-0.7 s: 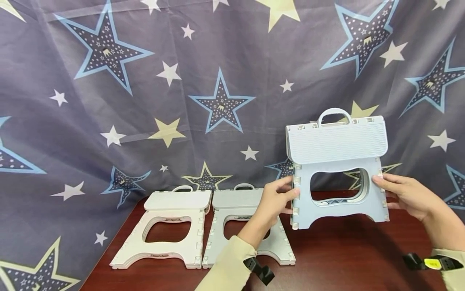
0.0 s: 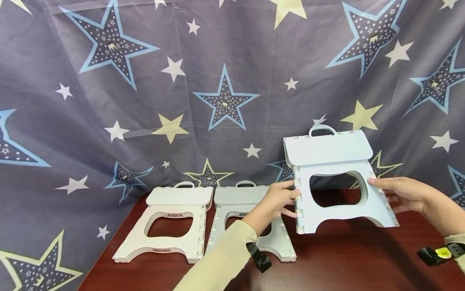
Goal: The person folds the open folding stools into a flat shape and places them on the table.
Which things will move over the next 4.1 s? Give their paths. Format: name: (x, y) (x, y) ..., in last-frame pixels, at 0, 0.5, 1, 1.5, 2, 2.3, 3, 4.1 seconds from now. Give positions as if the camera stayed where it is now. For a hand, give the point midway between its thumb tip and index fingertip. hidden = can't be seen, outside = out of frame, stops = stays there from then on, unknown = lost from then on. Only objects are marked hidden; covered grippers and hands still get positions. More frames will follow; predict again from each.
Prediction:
light blue folding stool: (335, 171) (333, 179) (331, 190) (331, 196) (329, 201) (328, 203) (327, 206) (327, 208)
left hand: (293, 185) (297, 197) (294, 209) (294, 215) (291, 214) (290, 217) (293, 222) (292, 225)
right hand: (361, 184) (361, 193) (358, 203) (359, 208) (357, 213) (356, 215) (357, 219) (356, 220)

